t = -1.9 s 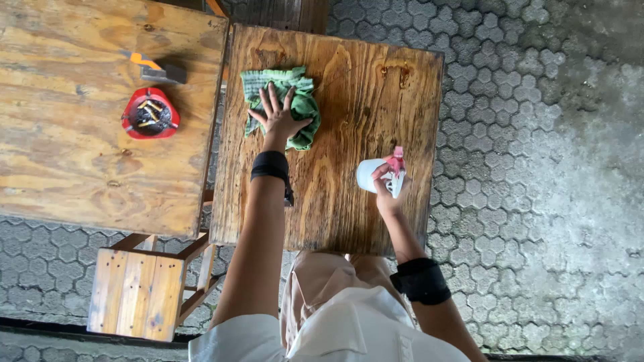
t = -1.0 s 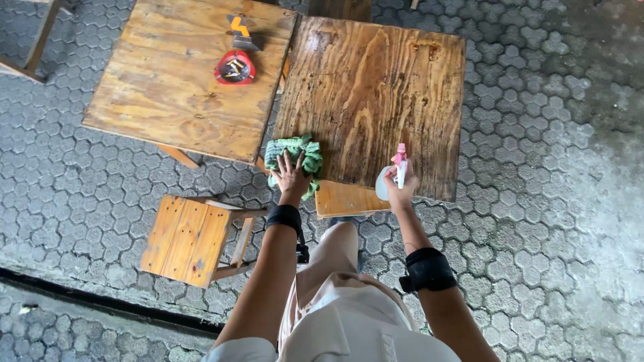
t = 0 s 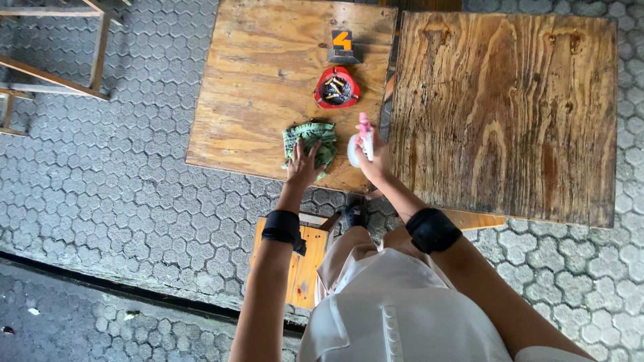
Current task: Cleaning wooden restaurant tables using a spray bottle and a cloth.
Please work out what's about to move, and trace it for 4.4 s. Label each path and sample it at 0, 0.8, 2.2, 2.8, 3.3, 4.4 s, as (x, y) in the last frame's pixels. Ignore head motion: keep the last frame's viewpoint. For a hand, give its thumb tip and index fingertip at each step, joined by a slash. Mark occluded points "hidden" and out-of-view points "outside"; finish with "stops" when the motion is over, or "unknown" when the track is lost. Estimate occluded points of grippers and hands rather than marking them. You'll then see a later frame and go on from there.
white spray bottle with pink nozzle: (361, 143) (343, 147) stops
red ashtray with cigarette butts: (336, 89) (336, 89) (530, 165) (560, 181) (566, 170) (571, 154)
black table sign with orange number 4: (343, 47) (343, 47) (343, 47) (343, 47) (343, 47) (328, 48)
left hand: (325, 168)/(320, 138) (314, 117)/(307, 113) (487, 179)/(483, 163) (531, 196)/(518, 186) (508, 184)/(494, 171) (318, 16)/(317, 4)
right hand: (357, 142)/(361, 123) (354, 149)/(361, 123) (564, 171)/(547, 161) (574, 179)/(570, 174) (571, 168)/(584, 156) (384, 90)/(379, 78)

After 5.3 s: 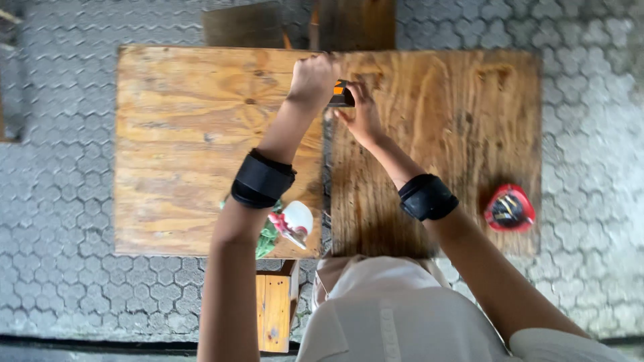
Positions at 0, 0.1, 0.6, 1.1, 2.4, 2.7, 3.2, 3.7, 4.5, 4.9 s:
black table sign with orange number 4: (341, 95) (364, 107) (464, 199) (466, 213) (478, 181) (478, 181) (487, 187) (472, 196) (469, 205) (471, 211)
left hand: (327, 78)/(329, 70) (353, 97)/(357, 84) (465, 206)/(458, 195) (453, 217)/(454, 215) (327, 256)/(325, 245) (376, 249)/(378, 240) (446, 192)/(445, 175) (448, 205)/(443, 181) (446, 210)/(449, 191) (423, 211)/(421, 194)
right hand: (335, 111)/(343, 82) (359, 120)/(366, 96) (457, 207)/(462, 193) (468, 220)/(469, 204) (436, 200)/(478, 185) (453, 208)/(487, 198) (481, 210)/(499, 191) (482, 219)/(486, 205) (482, 212)/(484, 205) (479, 221)/(487, 209)

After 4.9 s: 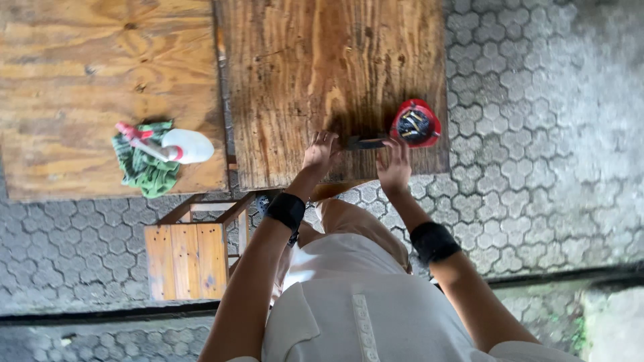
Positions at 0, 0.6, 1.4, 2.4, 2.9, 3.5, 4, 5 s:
green cloth: (147, 161) (147, 161) (147, 161) (147, 161) (147, 161) (147, 161) (120, 91) (65, 106)
white spray bottle with pink nozzle: (175, 147) (175, 147) (175, 147) (175, 147) (175, 147) (175, 147) (175, 147) (83, 54)
black table sign with orange number 4: (366, 143) (306, 53) stops
light wooden stool with slatted seat: (185, 261) (185, 261) (186, 252) (192, 206) (190, 184) (188, 171) (160, 140) (160, 140)
left hand: (338, 154)/(335, 136) (209, 197)/(202, 185) (207, 283)/(199, 293) (168, 220)/(158, 215) (160, 157)/(156, 147) (156, 173)/(157, 161) (146, 116)/(137, 85) (106, 116)/(82, 95)
right hand: (379, 155)/(384, 142) (240, 179)/(233, 173) (209, 227)/(204, 220) (220, 176)/(231, 178) (225, 155)/(229, 148) (215, 180)/(222, 180) (189, 101)/(206, 77) (108, 66)/(84, 52)

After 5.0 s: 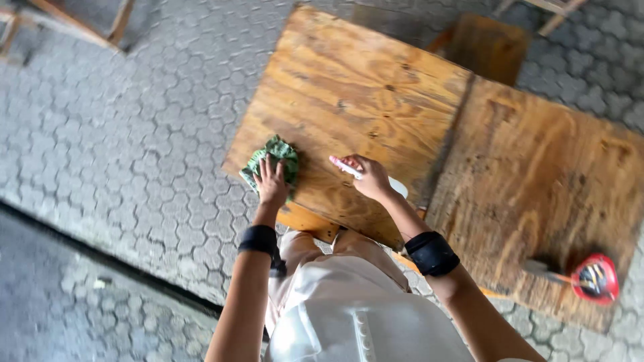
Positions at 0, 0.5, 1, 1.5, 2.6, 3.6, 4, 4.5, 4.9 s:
green cloth: (271, 166) (228, 168) (277, 158) (302, 107) (282, 159) (285, 160) (295, 134) (323, 81) (337, 65)
white spray bottle with pink nozzle: (370, 177) (358, 165) (370, 157) (362, 151) (360, 172) (347, 175) (339, 155) stops
left hand: (289, 183)/(283, 160) (222, 178)/(215, 161) (285, 173)/(284, 142) (315, 119)/(312, 81) (296, 174)/(288, 151) (300, 175)/(289, 136) (308, 144)/(293, 102) (332, 88)/(323, 44) (346, 71)/(341, 31)
right hand: (356, 175)/(346, 159) (329, 161)/(327, 157) (356, 146)/(356, 140) (355, 147)/(353, 129) (351, 149)/(352, 141) (345, 144)/(347, 143) (341, 127)/(339, 116) (334, 133)/(336, 120) (339, 134)/(344, 117)

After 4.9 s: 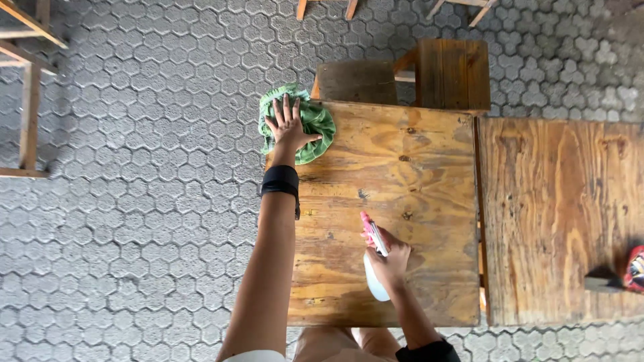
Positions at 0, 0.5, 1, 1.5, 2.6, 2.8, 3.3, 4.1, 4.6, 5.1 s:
green cloth: (296, 125) (300, 189) (305, 276) (318, 283) (298, 158) (295, 128) (308, 143) (324, 273) (320, 265) (317, 211)
white spray bottle with pink nozzle: (376, 261) (392, 260) (405, 293) (411, 280) (386, 263) (384, 255) (391, 266) (421, 295) (419, 286) (404, 270)
left hand: (322, 141)/(296, 98) (322, 206)/(301, 163) (339, 283)/(304, 249) (353, 291)/(316, 255) (330, 175)/(296, 129) (327, 152)/(302, 99) (325, 177)/(327, 122) (354, 285)/(327, 249) (355, 271)/(315, 238) (352, 220)/(313, 185)
right hand: (371, 244)/(369, 224) (388, 242)/(383, 224) (402, 283)/(404, 272) (406, 261)/(410, 248) (382, 235)/(380, 235) (377, 230)/(384, 224) (388, 255)/(388, 229) (419, 284)/(423, 273) (417, 273)/(423, 258) (401, 243)/(402, 242)

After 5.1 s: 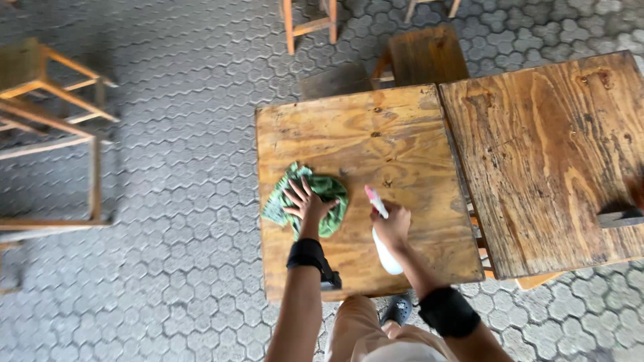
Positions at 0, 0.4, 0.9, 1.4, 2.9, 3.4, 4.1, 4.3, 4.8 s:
green cloth: (306, 199) (300, 134) (303, 125) (333, 220) (323, 133) (328, 106) (355, 236) (354, 253) (349, 257)
white spray bottle with pink nozzle: (383, 233) (371, 228) (371, 214) (389, 249) (396, 185) (399, 177) (424, 267) (428, 269) (482, 307)
left hand: (340, 202)/(299, 177) (333, 148)/(303, 111) (331, 143)/(315, 102) (356, 249)/(349, 200) (356, 145)/(330, 109) (359, 121)/(340, 81) (383, 262)/(368, 214) (386, 272)/(365, 229) (382, 269)/(357, 233)
right hand: (376, 208)/(376, 207) (367, 215)/(367, 213) (365, 208)/(367, 201) (386, 247)/(381, 227) (398, 186)/(398, 174) (403, 181)/(404, 164) (423, 261)/(420, 249) (425, 263)/(423, 251) (471, 287)/(466, 280)

